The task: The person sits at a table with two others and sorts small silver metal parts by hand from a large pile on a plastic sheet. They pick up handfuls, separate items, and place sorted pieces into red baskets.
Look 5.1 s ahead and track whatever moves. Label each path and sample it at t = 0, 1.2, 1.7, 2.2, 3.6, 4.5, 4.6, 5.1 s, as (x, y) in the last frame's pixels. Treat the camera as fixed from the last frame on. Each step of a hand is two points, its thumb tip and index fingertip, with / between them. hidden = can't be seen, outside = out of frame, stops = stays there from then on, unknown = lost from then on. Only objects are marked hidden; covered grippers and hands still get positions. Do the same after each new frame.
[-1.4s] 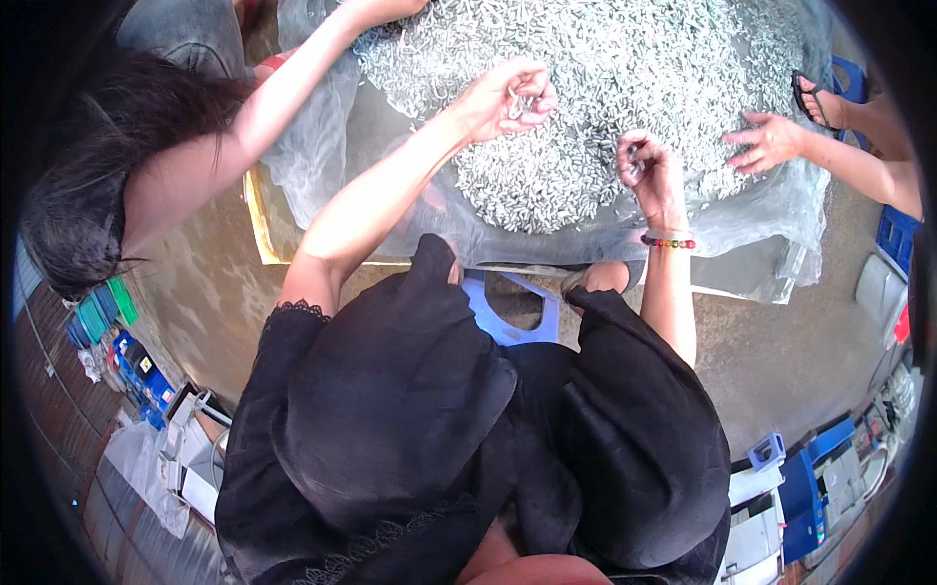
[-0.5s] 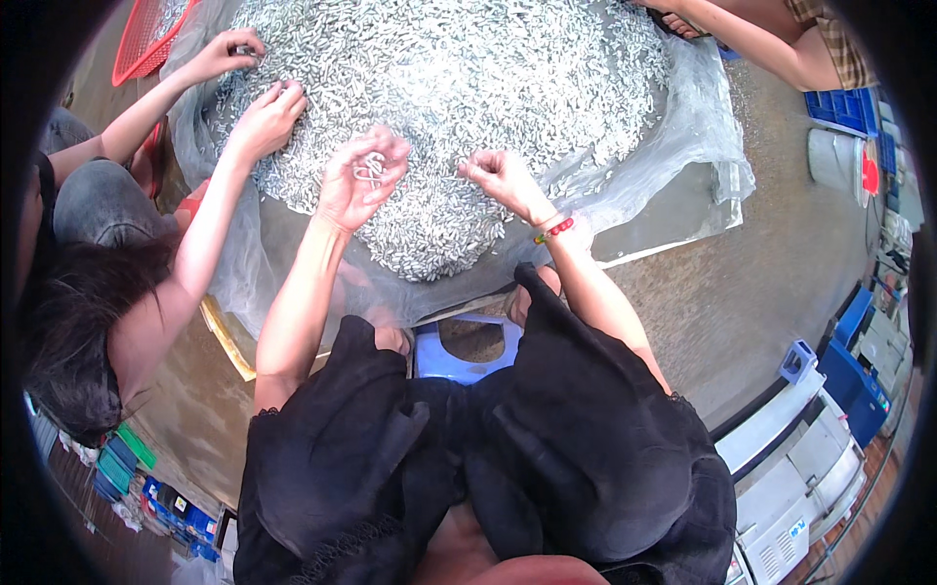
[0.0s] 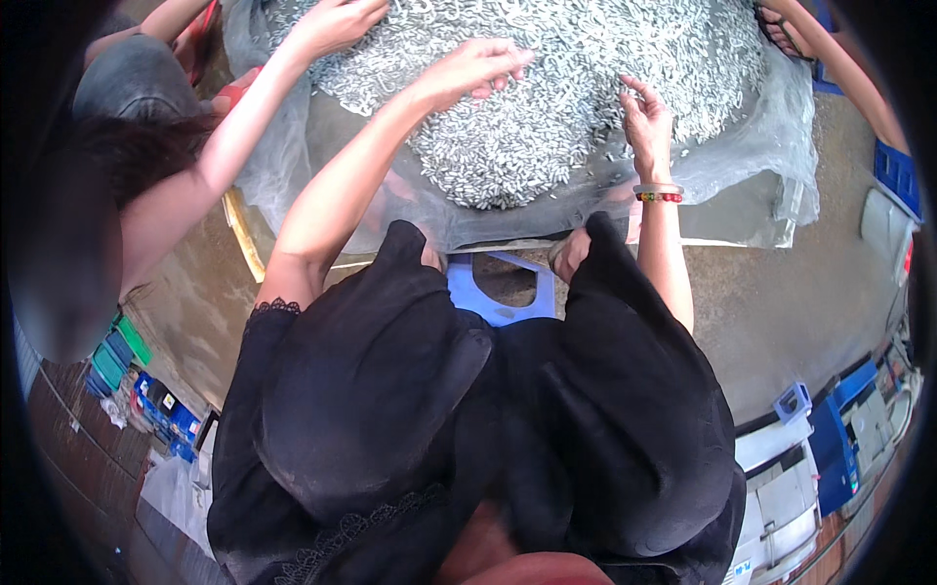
handful of small silver metal hooks: hidden (594, 105) (604, 113) (600, 119) (609, 136) (603, 133) stops
left hand: (531, 67)/(518, 80) (512, 104)/(469, 100) (467, 117)/(456, 96) (597, 85)/(610, 68) (550, 101)/(532, 119) (543, 125)/(540, 123) (550, 125)/(547, 122) (563, 101)/(557, 98)
right hand: (617, 97)/(617, 82) (598, 110)/(583, 75) (614, 96)/(596, 79) (620, 98)/(597, 92) (590, 115)/(583, 115) (574, 115)/(569, 107) (581, 119)/(581, 112) (583, 106)/(581, 109)

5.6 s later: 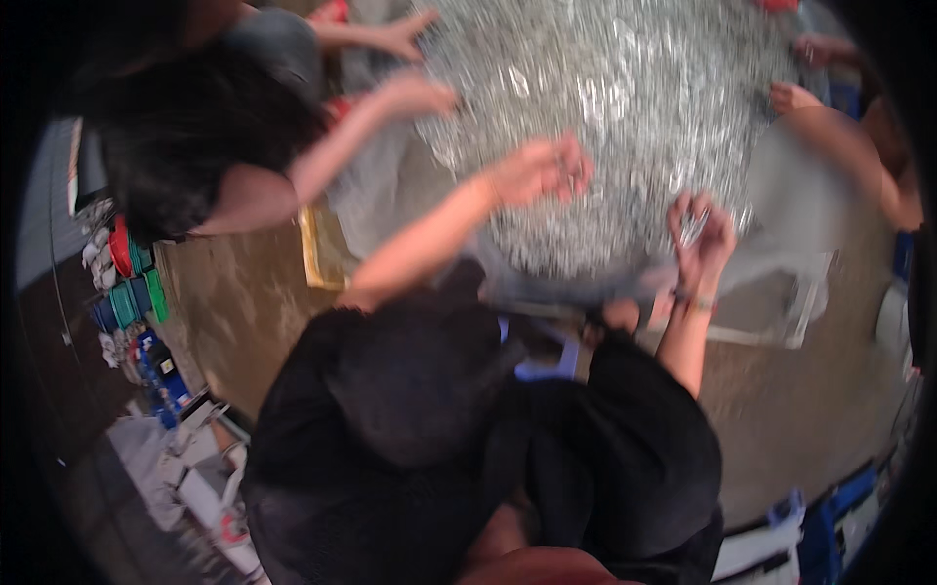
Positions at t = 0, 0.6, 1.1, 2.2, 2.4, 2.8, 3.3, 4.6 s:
handful of small silver metal hooks: (694, 227) (651, 206) (670, 243) (646, 218) (647, 226) (661, 220) hidden (652, 210)
left hand: (566, 139)/(567, 170) (592, 210)/(591, 201) (557, 191)/(557, 181) (567, 129)/(592, 164) (587, 159)/(588, 169) (587, 177)/(585, 171) (615, 227)/(649, 213) (635, 194)/(656, 187)
right hand: (713, 213)/(704, 220) (634, 200)/(640, 196) (686, 218)/(674, 236) (642, 194)/(633, 186) (649, 201)/(636, 187) (703, 208)/(663, 174) (650, 191)/(620, 175) (634, 216)/(650, 197)

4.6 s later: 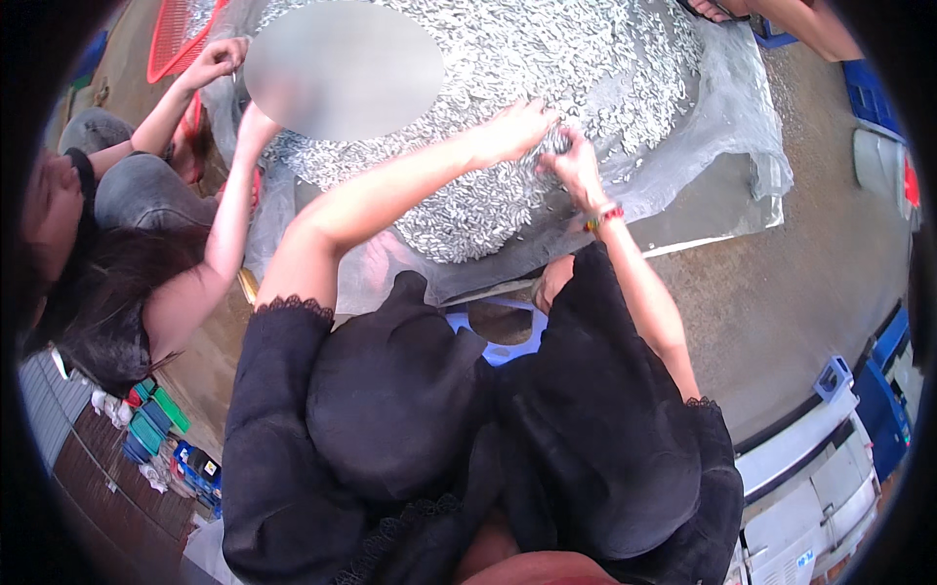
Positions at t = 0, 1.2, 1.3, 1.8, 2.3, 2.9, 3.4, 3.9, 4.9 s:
handful of small silver metal hooks: (561, 143) hidden hidden (548, 153) (525, 163) (528, 162) (589, 132) (562, 154) (589, 151)
left hand: (533, 135)/(551, 119) (443, 142)/(464, 133) (440, 140)/(462, 133) (468, 170)/(460, 165) (465, 162)/(463, 154) (464, 166)/(461, 157) (481, 179)/(471, 169) (455, 155)/(468, 158) (457, 138)/(463, 139)
right hand: (542, 158)/(555, 131) (497, 178)/(491, 156) (495, 180)/(491, 160) (525, 148)/(523, 135) (521, 170)/(516, 163) (512, 167)/(510, 152) (585, 127)/(577, 111) (551, 151)/(560, 156) (566, 149)/(569, 144)

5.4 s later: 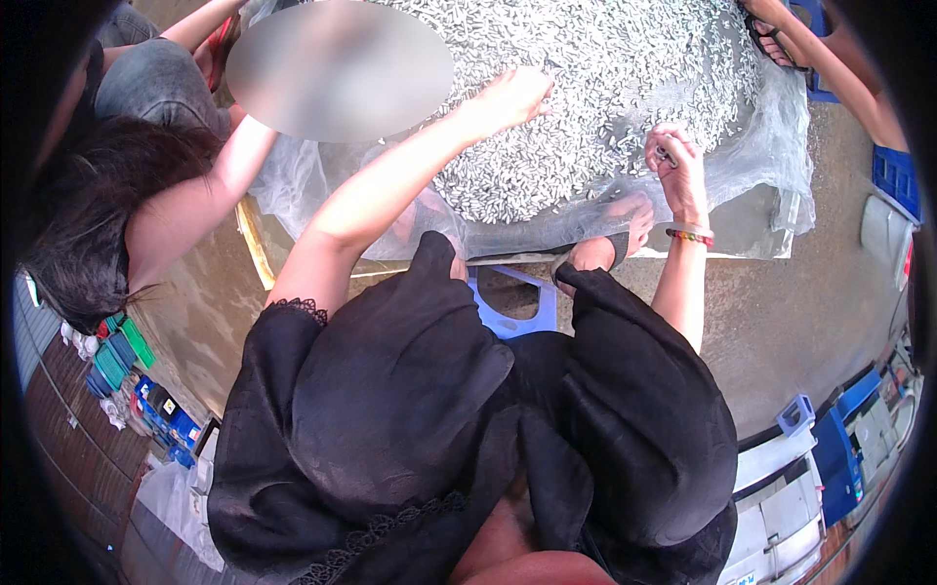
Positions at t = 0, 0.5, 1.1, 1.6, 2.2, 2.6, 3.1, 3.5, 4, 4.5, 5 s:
handful of small silver metal hooks: (666, 155) (631, 142) (609, 118) (626, 127) (566, 107) (593, 115) (626, 126) (653, 142) (628, 110) (620, 117) (613, 124)
small bunch of silver metal hooks: hidden (530, 82) hidden hidden (453, 92) (479, 95) (509, 101) (502, 101) (494, 102) (487, 103) hidden
left hand: (554, 107)/(550, 91) (553, 115)/(549, 106) (545, 98)/(539, 96) (523, 89)/(516, 98) (482, 68)/(461, 83) (513, 121)/(509, 110) (529, 92)/(551, 96) (542, 119)/(536, 109) (539, 136)/(539, 118) (508, 124)/(497, 114) (510, 140)/(505, 128)
right hand: (658, 137)/(651, 129) (630, 147)/(632, 147) (594, 115)/(597, 107) (609, 116)/(614, 128) (542, 112)/(542, 111) (545, 130)/(549, 123) (596, 114)/(593, 118) (669, 109)/(649, 131) (624, 76)/(598, 64) (560, 108)/(561, 104) (585, 114)/(584, 119)

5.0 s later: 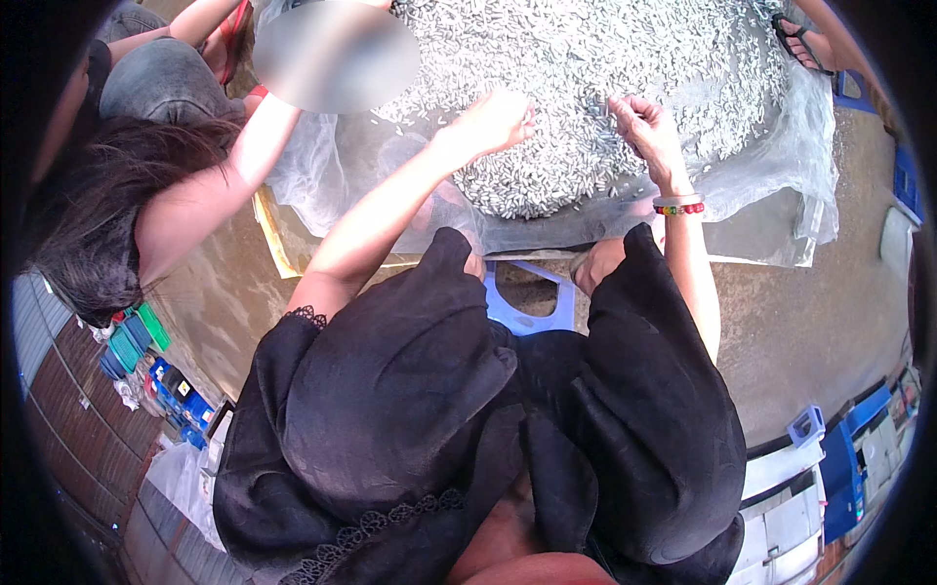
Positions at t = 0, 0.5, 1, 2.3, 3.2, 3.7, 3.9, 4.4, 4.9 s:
handful of small silver metal hooks: (638, 120) (645, 132) hidden (635, 137) (628, 146) (621, 148) (607, 146) (631, 156) (654, 160)
left hand: (532, 134)/(527, 120) (543, 134)/(528, 124) (626, 151)/(632, 128) (545, 123)/(556, 111) (550, 98)/(564, 96) (560, 117)/(561, 106) (582, 105)/(582, 99) (539, 51)/(555, 63) (567, 100)/(567, 101)
right hand: (610, 109)/(609, 114) (635, 103)/(626, 103) (627, 110)/(602, 101) (608, 128)/(611, 137) (634, 130)/(613, 117) (622, 113)/(604, 116) (612, 117)/(592, 117) (641, 142)/(635, 153) (659, 132)/(643, 121)

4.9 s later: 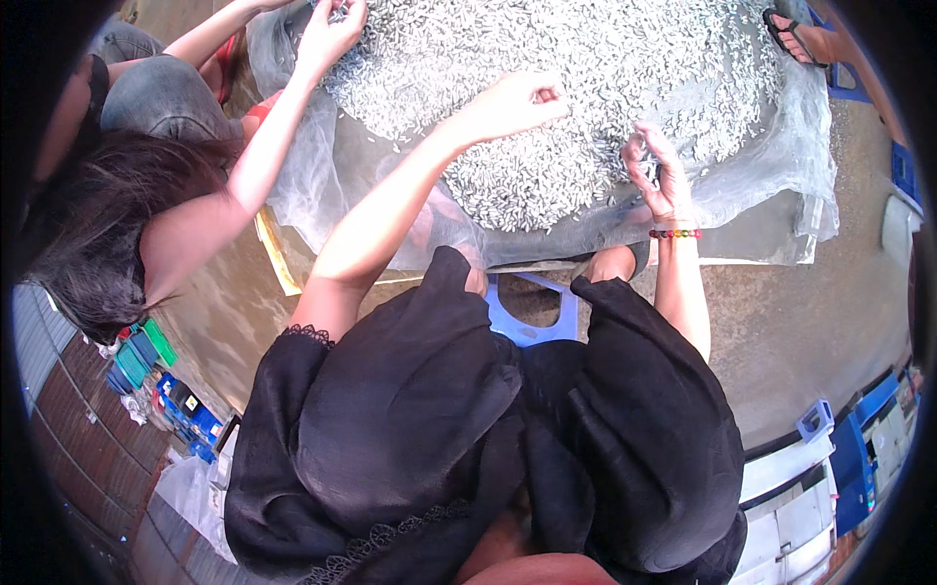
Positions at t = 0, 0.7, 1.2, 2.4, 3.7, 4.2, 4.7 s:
handful of small silver metal hooks: (649, 165) (622, 118) (595, 142) (642, 152) (614, 176) (706, 176) (646, 124)
small bunch of silver metal hooks: hidden hidden (542, 105) hidden hidden (524, 83) hidden
left hand: (558, 110)/(558, 111) (542, 90)/(556, 79) (559, 84)/(571, 74) (590, 108)/(582, 100) (556, 143)/(561, 137) (518, 50)/(514, 78) (573, 101)/(569, 93)
right hand: (652, 137)/(636, 126) (595, 103)/(595, 115) (580, 118)/(572, 120) (655, 128)/(634, 130) (601, 150)/(596, 152) (730, 162)/(708, 167) (628, 100)/(625, 103)

